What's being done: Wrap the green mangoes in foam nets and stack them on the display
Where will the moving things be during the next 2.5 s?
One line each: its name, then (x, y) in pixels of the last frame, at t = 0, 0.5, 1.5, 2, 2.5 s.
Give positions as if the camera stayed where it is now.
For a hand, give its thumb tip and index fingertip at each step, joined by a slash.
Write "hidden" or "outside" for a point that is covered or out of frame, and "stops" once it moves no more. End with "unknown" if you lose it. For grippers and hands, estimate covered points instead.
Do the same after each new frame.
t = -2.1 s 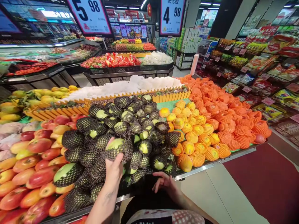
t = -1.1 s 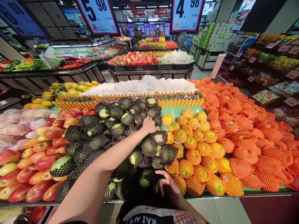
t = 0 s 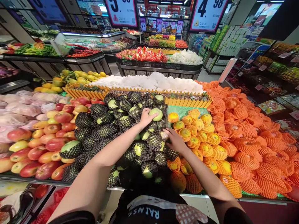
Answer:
green mango: (156, 114) (139, 141) (158, 160) (157, 159) (156, 164)
green mango in black foam net: hidden (159, 121) (164, 116) (153, 113) (151, 118)
left hand: (159, 113)/(153, 113) (143, 148)/(139, 133) (158, 170)/(162, 154) (160, 169)/(161, 150) (154, 172)/(152, 154)
right hand: (168, 143)/(164, 131) (162, 136)/(156, 128) (166, 125)/(163, 112) (155, 122)/(156, 109) (153, 172)/(158, 153)

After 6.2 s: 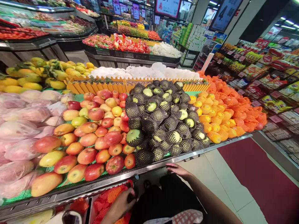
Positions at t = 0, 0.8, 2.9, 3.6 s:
green mango: hidden hidden (203, 135) (185, 141)
black foam net: hidden (203, 160) (215, 141) (191, 151)
right hand: (167, 169)/(165, 167) (208, 152)/(201, 151) (215, 138)/(215, 138) (198, 147)/(192, 144)

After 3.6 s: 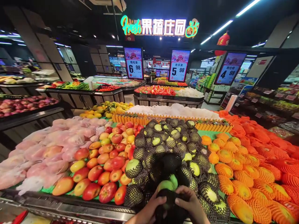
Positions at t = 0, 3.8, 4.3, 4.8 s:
green mango: (167, 188) (265, 215) (237, 207) (221, 188)
black foam net: (170, 205) (259, 205) (243, 206) (231, 189)
left hand: (166, 197)/(169, 193) (256, 222)/(248, 215) outside/(230, 187) (232, 201)/(212, 174)
right hand: (176, 201)/(176, 196) (272, 201)/(248, 196) (246, 199)/(226, 194) (242, 205)/(242, 209)

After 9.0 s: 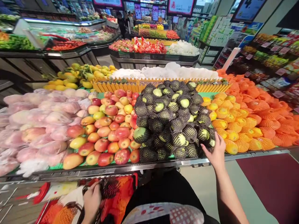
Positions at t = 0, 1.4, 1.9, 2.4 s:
green mango: (209, 142) (239, 140) hidden hidden
black foam net: (208, 142) (239, 140) hidden hidden
black foam net: (96, 185) (216, 154) (221, 135) (224, 124)
green mango in black foam net: hidden hidden (216, 118) (214, 107)
left hand: (100, 184)/(102, 186) (222, 161)/(220, 164) (225, 121)/(218, 116) (220, 112)/(210, 104)
right hand: (202, 143)/(215, 132) (222, 150)/(216, 153) unknown

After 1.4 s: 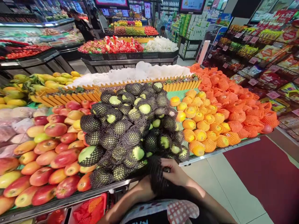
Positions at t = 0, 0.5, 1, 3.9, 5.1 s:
black foam net: (157, 175) (176, 144) (186, 127) (159, 172) (103, 197)
green mango: hidden hidden (176, 124) (148, 164) (105, 196)
green mango in black foam net: hidden (173, 124) (170, 111) hidden hidden
left hand: (164, 182)/(165, 185) (182, 125)/(176, 120) (176, 116)/(166, 108) (149, 179)/(147, 155) (74, 208)/(101, 177)

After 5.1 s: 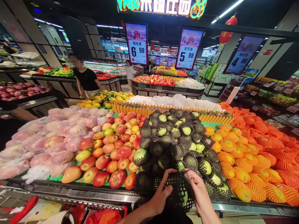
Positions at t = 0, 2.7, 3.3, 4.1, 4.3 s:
black foam net: (178, 192) (196, 122) stops
green mango: (178, 192) (195, 121) stops
left hand: (172, 186)/(177, 174) (242, 178)/(247, 178) (185, 173)/(186, 172) (178, 164)/(179, 164) (174, 163)/(174, 163)
right hand: (184, 176)/(184, 182) (195, 120)/(198, 114) (203, 147)/(199, 146) (193, 148)/(196, 143) (198, 148)/(201, 141)

